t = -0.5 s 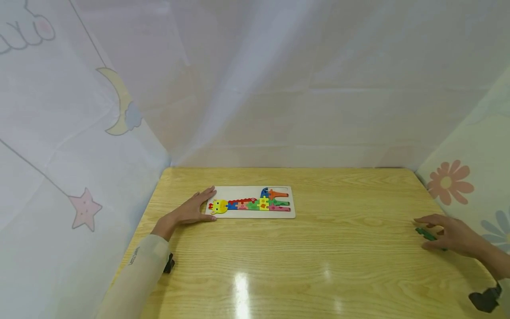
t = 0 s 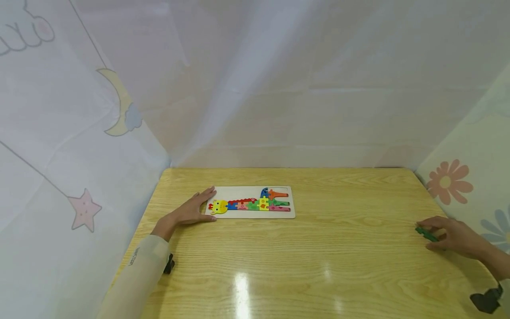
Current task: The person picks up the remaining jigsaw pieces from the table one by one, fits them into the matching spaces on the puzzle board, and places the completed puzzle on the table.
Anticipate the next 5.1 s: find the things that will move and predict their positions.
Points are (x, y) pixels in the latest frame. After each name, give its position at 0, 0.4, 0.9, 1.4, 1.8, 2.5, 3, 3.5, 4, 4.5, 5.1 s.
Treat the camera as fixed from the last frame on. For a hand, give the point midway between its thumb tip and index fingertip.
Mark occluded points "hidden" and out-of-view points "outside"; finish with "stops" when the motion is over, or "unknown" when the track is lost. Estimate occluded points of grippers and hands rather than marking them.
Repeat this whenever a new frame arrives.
dark green jigsaw piece: (430, 237) (430, 237) (429, 237) (427, 236) (423, 233) (413, 221) (406, 214) (395, 207) (385, 202) (372, 197) (361, 191)
right hand: (429, 237) (433, 238) (431, 237) (430, 235) (428, 233) (419, 222) (411, 215) (400, 208) (390, 204) (377, 199) (367, 192)

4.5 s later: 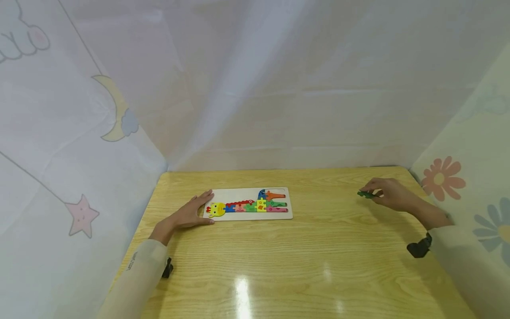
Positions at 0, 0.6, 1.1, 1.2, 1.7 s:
dark green jigsaw piece: (368, 195) (357, 190) (348, 186) (347, 186) hidden
right hand: (373, 197) (363, 191) (353, 187) (351, 187) unknown

